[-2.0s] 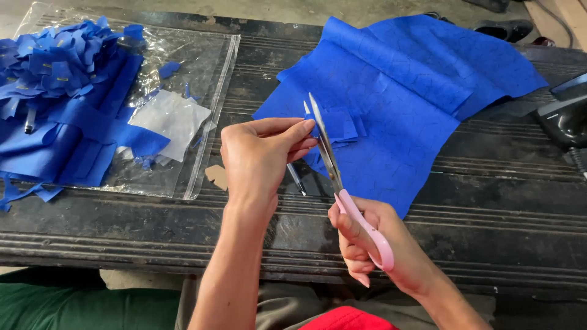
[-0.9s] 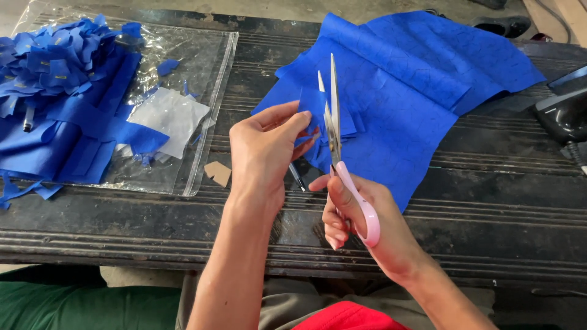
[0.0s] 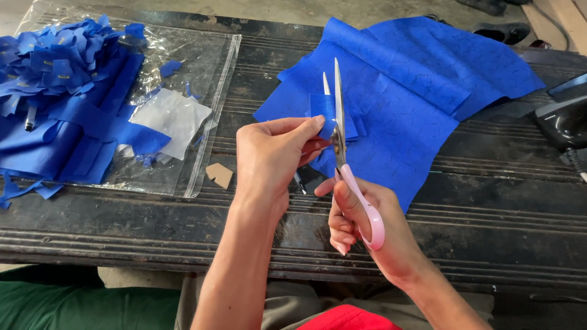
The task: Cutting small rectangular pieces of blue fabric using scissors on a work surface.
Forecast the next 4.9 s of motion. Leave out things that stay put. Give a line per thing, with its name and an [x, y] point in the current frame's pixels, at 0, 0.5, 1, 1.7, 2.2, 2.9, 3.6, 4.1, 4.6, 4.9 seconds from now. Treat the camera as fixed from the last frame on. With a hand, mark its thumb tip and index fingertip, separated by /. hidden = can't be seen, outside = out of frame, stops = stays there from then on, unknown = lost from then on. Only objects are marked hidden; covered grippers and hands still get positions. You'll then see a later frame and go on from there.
pink-handled scissors: [342, 159] [342, 161] [340, 163] [333, 176] [332, 179] [333, 181] [337, 174] stops
small blue fabric piece: [323, 110] [322, 111] [320, 113] [283, 125] [289, 119] [291, 116] [307, 113] [307, 114] [302, 116] [301, 116]
left hand: [323, 118]/[324, 126] [324, 119]/[325, 128] [321, 120]/[323, 129] [282, 133]/[282, 134] [284, 124]/[283, 122] [294, 119]/[282, 118] [315, 116]/[307, 132] [316, 119]/[304, 131] [312, 119]/[302, 131] [311, 119]/[304, 131]
right hand: [337, 183]/[318, 197] [336, 183]/[324, 202] [332, 186]/[331, 208] [324, 199]/[327, 220] [318, 207]/[330, 225] [323, 210]/[316, 220] [335, 203]/[316, 214] [331, 200]/[317, 213] [331, 200]/[327, 220] [329, 200]/[327, 222]

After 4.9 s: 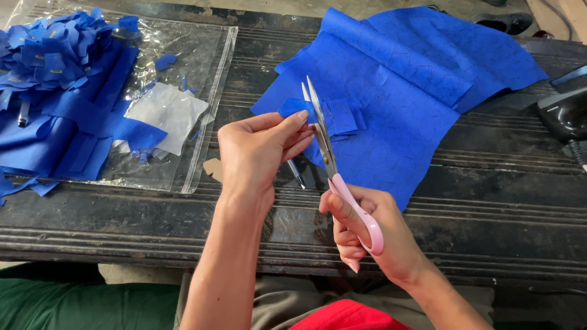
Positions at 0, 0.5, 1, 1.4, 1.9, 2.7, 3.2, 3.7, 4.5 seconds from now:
pink-handled scissors: [333, 171] [335, 170] [336, 172] [330, 174] [326, 175] [365, 156] [374, 154] [373, 158] [381, 114]
small blue fabric piece: [297, 109] [289, 118] [285, 125] [256, 121] [236, 120] stops
left hand: [309, 113]/[301, 125] [300, 122]/[282, 130] [286, 132]/[286, 133] [254, 128]/[252, 128] [235, 129]/[243, 127] [349, 140]/[338, 112] [361, 146]/[362, 114] [360, 151]/[367, 116] [324, 159]/[335, 114]
right hand: [328, 196]/[326, 218] [327, 195]/[326, 214] [324, 198]/[327, 214] [317, 201]/[327, 220] [312, 206]/[321, 220] [337, 177]/[345, 196] [344, 172]/[349, 193] [342, 176]/[344, 195] [337, 144]/[352, 141]

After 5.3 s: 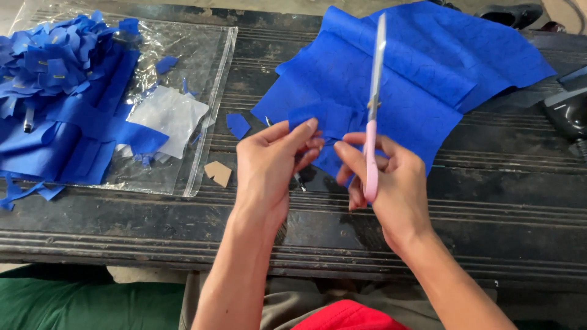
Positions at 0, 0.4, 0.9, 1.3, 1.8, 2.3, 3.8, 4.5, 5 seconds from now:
pink-handled scissors: [373, 112] [332, 157] [333, 157] [334, 159] [334, 161] [333, 163] [347, 160] [330, 165] [326, 169]
small blue fabric piece: [318, 119] [303, 93] [307, 103] [310, 103] [308, 106] [305, 108] [294, 112] [283, 110] [288, 103]
left hand: [317, 122]/[317, 129] [310, 97]/[307, 113] [319, 111]/[298, 116] [322, 113]/[306, 127] [321, 114]/[299, 129] [318, 117]/[292, 119] [301, 117]/[292, 120] [292, 116]/[286, 122] [289, 114]/[285, 115]
right hand: [339, 144]/[341, 143] [310, 189]/[301, 187] [313, 185]/[303, 189] [318, 185]/[302, 190] [319, 188]/[304, 192] [322, 191]/[309, 199] [332, 182]/[318, 193] [318, 194]/[304, 199] [319, 199]/[300, 203]

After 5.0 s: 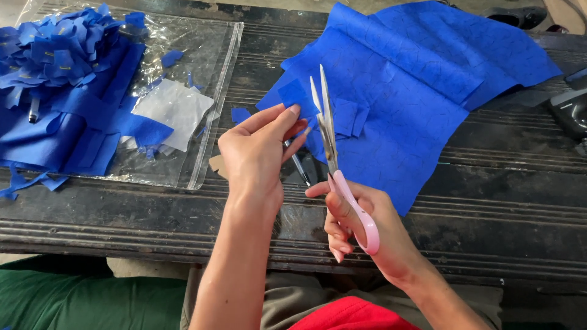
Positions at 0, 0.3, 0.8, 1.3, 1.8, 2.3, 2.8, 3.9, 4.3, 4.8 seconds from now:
pink-handled scissors: [333, 163] [330, 167] [331, 167] [332, 167] [332, 166] [347, 161] [331, 170] stops
small blue fabric piece: [296, 96] [299, 97] [303, 101] [304, 100] [303, 100] [295, 101] [298, 104] [307, 114] stops
left hand: [298, 107]/[293, 109] [300, 107]/[295, 108] [305, 111]/[297, 110] [305, 110]/[297, 110] [303, 107]/[300, 109] [298, 110]/[287, 112] [294, 108]/[297, 111] [303, 118]/[310, 125] [302, 118]/[309, 125] [298, 118]/[304, 127]
right hand: [327, 192]/[306, 197] [325, 198]/[305, 200] [327, 198]/[308, 202] [326, 194]/[315, 211] [327, 192]/[317, 210] [343, 180]/[319, 197] [322, 200]/[313, 210] [325, 199]/[314, 209] [324, 199]/[325, 215] [325, 200]/[326, 217]

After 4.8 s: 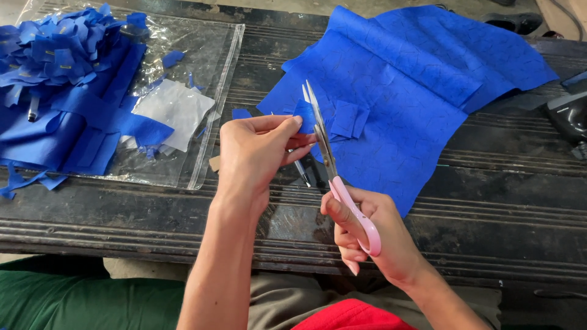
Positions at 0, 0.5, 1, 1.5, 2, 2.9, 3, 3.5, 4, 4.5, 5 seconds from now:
pink-handled scissors: [332, 171] [339, 168] [330, 174] [329, 177] [327, 178] [335, 166] [336, 164] [341, 160] stops
small blue fabric piece: [305, 115] [299, 117] [296, 114] [297, 114] [299, 110] [314, 109] [316, 106] [320, 95] [321, 102] stops
left hand: [299, 119]/[305, 128] [294, 121]/[299, 124] [294, 122]/[288, 107] [293, 115]/[288, 113] [298, 112]/[294, 113] [313, 115]/[309, 112] [316, 112]/[311, 109] [318, 101]/[313, 101] [322, 107]/[314, 105] stops
right hand: [326, 201]/[327, 217] [329, 194]/[322, 210] [323, 206]/[315, 218] [322, 209]/[314, 220] [318, 211]/[312, 219] [330, 194]/[313, 204] [332, 189]/[313, 199] [347, 186]/[315, 198] [339, 189]/[314, 199] [339, 188]/[315, 201] [342, 187]/[319, 201]

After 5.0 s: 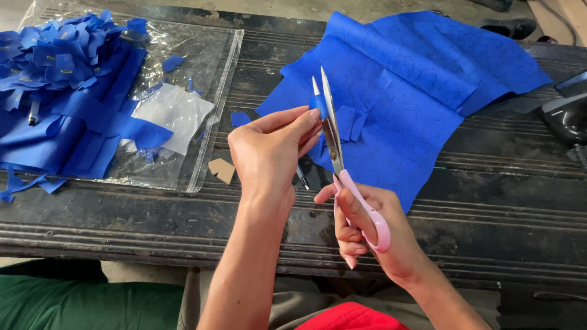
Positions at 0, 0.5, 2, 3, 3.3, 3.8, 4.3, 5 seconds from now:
pink-handled scissors: [338, 165] [338, 166] [336, 173] [335, 175] [334, 175] [388, 115] [388, 100] [375, 109]
small blue fabric piece: [318, 105] [318, 107] [314, 112] [311, 114] [311, 114] [321, 114] [345, 129] [325, 134]
left hand: [320, 110]/[313, 109] [320, 112]/[313, 111] [315, 110]/[309, 108] [312, 113]/[307, 113] [311, 114]/[307, 114] [316, 119]/[312, 116] [337, 138]/[332, 137] [329, 132]/[318, 129]
right hand: [339, 189]/[317, 203] [333, 188]/[318, 206] [333, 197]/[317, 215] [333, 201]/[322, 219] [334, 207]/[321, 219] [342, 157]/[353, 135] [345, 140]/[358, 120] [342, 146]/[354, 132]

